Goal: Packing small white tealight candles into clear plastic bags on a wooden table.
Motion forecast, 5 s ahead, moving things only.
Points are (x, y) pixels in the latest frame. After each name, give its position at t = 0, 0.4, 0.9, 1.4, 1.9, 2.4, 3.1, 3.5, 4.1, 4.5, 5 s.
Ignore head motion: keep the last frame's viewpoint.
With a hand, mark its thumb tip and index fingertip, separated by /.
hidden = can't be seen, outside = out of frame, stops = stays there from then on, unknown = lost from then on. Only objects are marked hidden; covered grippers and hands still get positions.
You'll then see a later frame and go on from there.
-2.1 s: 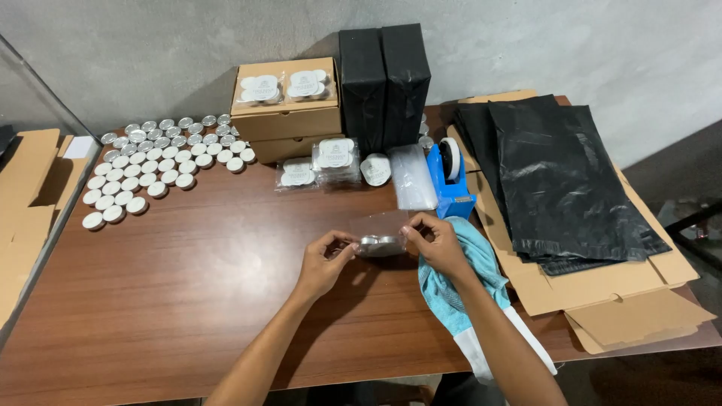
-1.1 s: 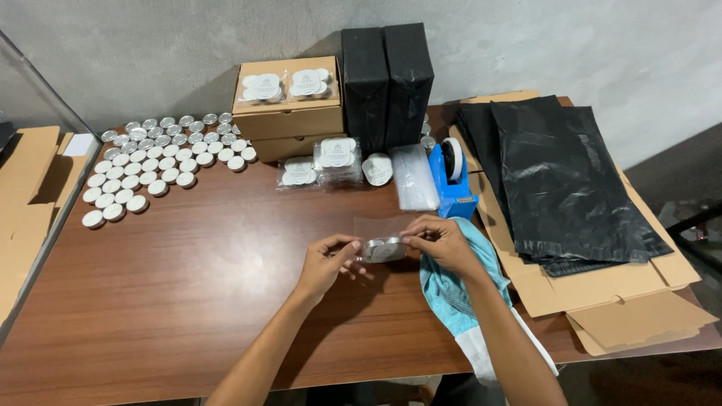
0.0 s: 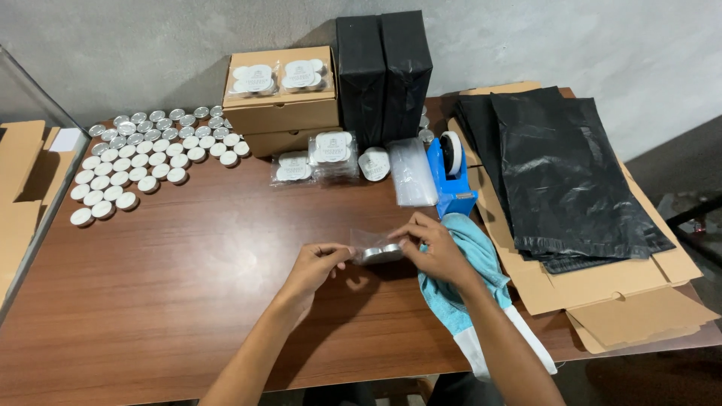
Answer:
clear bag of tealight candles: (379, 251) (381, 252) (379, 255) (380, 256) (380, 257) (381, 264) (384, 271) (385, 269) stops
left hand: (352, 253)/(358, 253) (366, 261)/(358, 230) (363, 261)/(361, 252) (363, 263)/(359, 253) (363, 265)/(359, 251) (363, 272)/(359, 264) (369, 285)/(357, 278) (370, 284)/(361, 277) (376, 284)/(371, 279) stops
right hand: (399, 242)/(392, 240) (393, 260)/(390, 245) (395, 261)/(389, 240) (390, 261)/(387, 246) (387, 266)/(384, 246) (468, 187)/(466, 187) (474, 192)/(472, 203) (468, 200)/(464, 211) (398, 254)/(391, 252) (394, 263)/(385, 260) (398, 262)/(387, 257)

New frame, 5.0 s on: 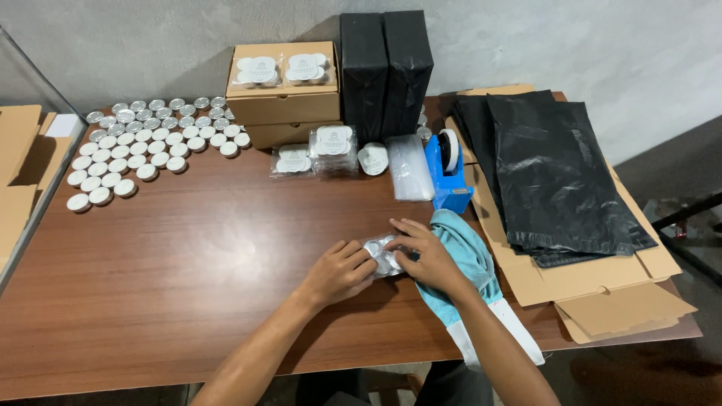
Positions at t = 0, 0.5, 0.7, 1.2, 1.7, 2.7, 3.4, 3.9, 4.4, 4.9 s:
clear bag of tealight candles: (384, 256) (383, 255) (383, 254) (381, 249) (291, 199) (296, 157) stops
left hand: (373, 273)/(369, 269) (372, 274)/(370, 267) (372, 272)/(369, 267) (363, 254)/(362, 248) (269, 195)/(267, 191) (274, 151)/(265, 154) (316, 221)/(314, 214) stops
right hand: (397, 254)/(386, 249) (397, 258)/(381, 249) (394, 258)/(382, 252) (402, 240)/(402, 221) (402, 237)/(405, 220) (399, 242)/(400, 225) (429, 218)/(423, 205) (425, 197)/(428, 187) (422, 192)/(424, 191) (422, 198)/(424, 196)

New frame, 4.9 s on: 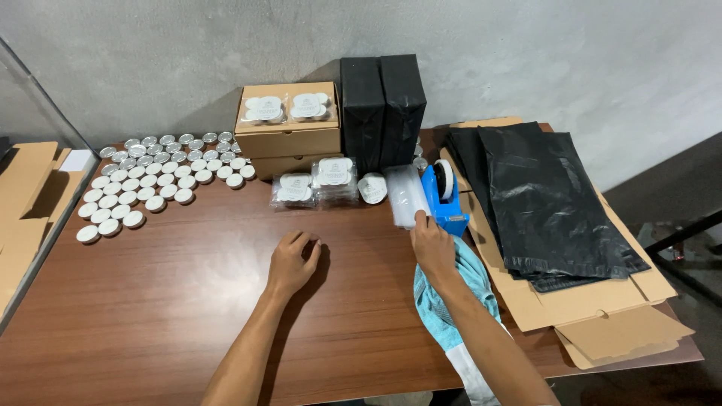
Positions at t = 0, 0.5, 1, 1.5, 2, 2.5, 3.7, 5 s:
empty clear plastic bag: (407, 197) (409, 203) (408, 202) (409, 200) (408, 202) (409, 213) (366, 253) (351, 243)
left hand: (317, 243)/(317, 242) (315, 240)/(315, 238) (312, 239)/(312, 239) (313, 239)/(314, 240) (314, 240)/(314, 240) (301, 239)/(301, 239) (345, 254)/(346, 250) (328, 243)/(330, 243)
right hand: (419, 224)/(421, 222) (420, 233)/(419, 235) (421, 229)/(422, 229) (420, 231)/(419, 230) (421, 232)/(421, 229) (424, 223)/(421, 220) (392, 238)/(391, 225) (386, 239)/(387, 231)

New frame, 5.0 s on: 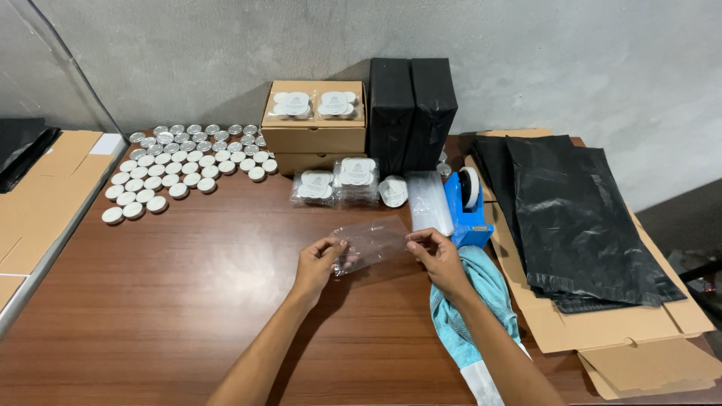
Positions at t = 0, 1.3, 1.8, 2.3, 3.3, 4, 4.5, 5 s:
empty clear plastic bag: (371, 245) (429, 204) stops
turquoise and white cloth: (467, 316) (467, 316) (467, 316) (467, 316) (471, 309) (500, 305) (473, 313) (456, 311)
white tealight candle: (156, 204) (156, 204) (156, 204) (156, 204) (156, 204) (155, 201) (179, 216) (368, 254)
left hand: (347, 243)/(349, 243) (349, 246)/(354, 236) (350, 247)/(354, 238) (350, 248)/(356, 238) (293, 227)/(299, 226) (185, 210)/(159, 196) (189, 214)/(175, 212) (380, 266)/(367, 243)
right hand: (407, 243)/(408, 236) (412, 242)/(427, 219) (405, 239)/(438, 208) (411, 238)/(427, 211) (475, 344)/(474, 322) (567, 292)/(590, 296) (490, 288)/(486, 272) (385, 248)/(381, 248)

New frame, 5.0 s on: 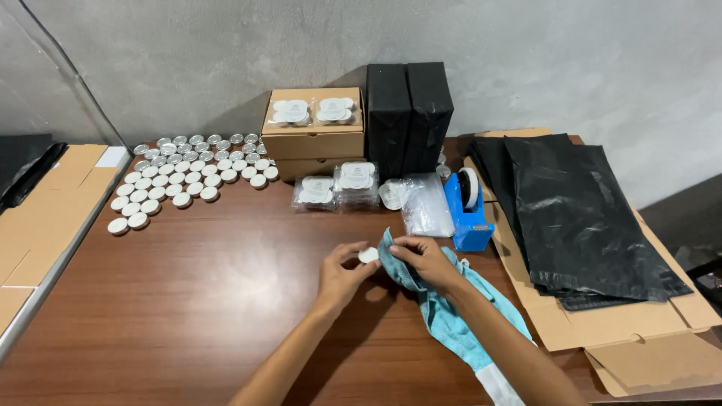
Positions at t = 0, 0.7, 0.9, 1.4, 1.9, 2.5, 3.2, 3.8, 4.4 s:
white tealight candle: (368, 255) (387, 252) stops
left hand: (380, 266)/(367, 244) (395, 263)/(384, 241) (393, 260)/(379, 241) (390, 262)/(381, 244) (389, 263)/(382, 242) (387, 267)/(385, 244) (388, 269)/(387, 246) (388, 269)/(380, 240) (386, 266)/(378, 237)
right hand: (385, 248)/(381, 248) (402, 257)/(398, 240) (399, 253)/(396, 239) (395, 265)/(393, 237) (395, 263)/(392, 248) (397, 263)/(395, 247) (391, 270)/(388, 243) stops

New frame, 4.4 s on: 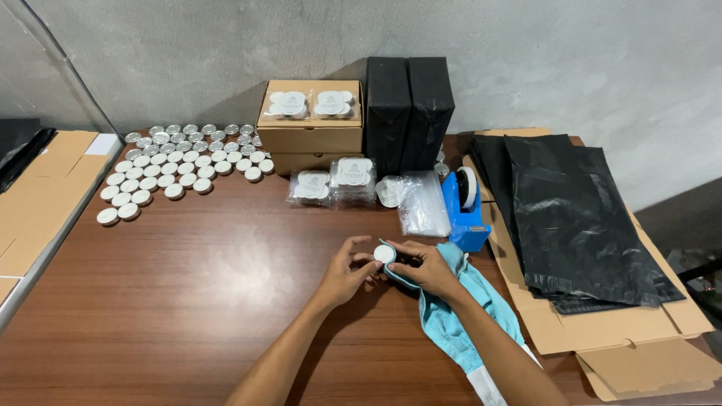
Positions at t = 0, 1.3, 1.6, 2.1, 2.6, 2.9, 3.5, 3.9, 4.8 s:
left hand: (381, 267)/(373, 238) (379, 266)/(370, 243) (385, 270)/(383, 247) (379, 262)/(380, 246) (378, 263)/(380, 243) (379, 268)/(375, 243) (379, 271)/(384, 249) stops

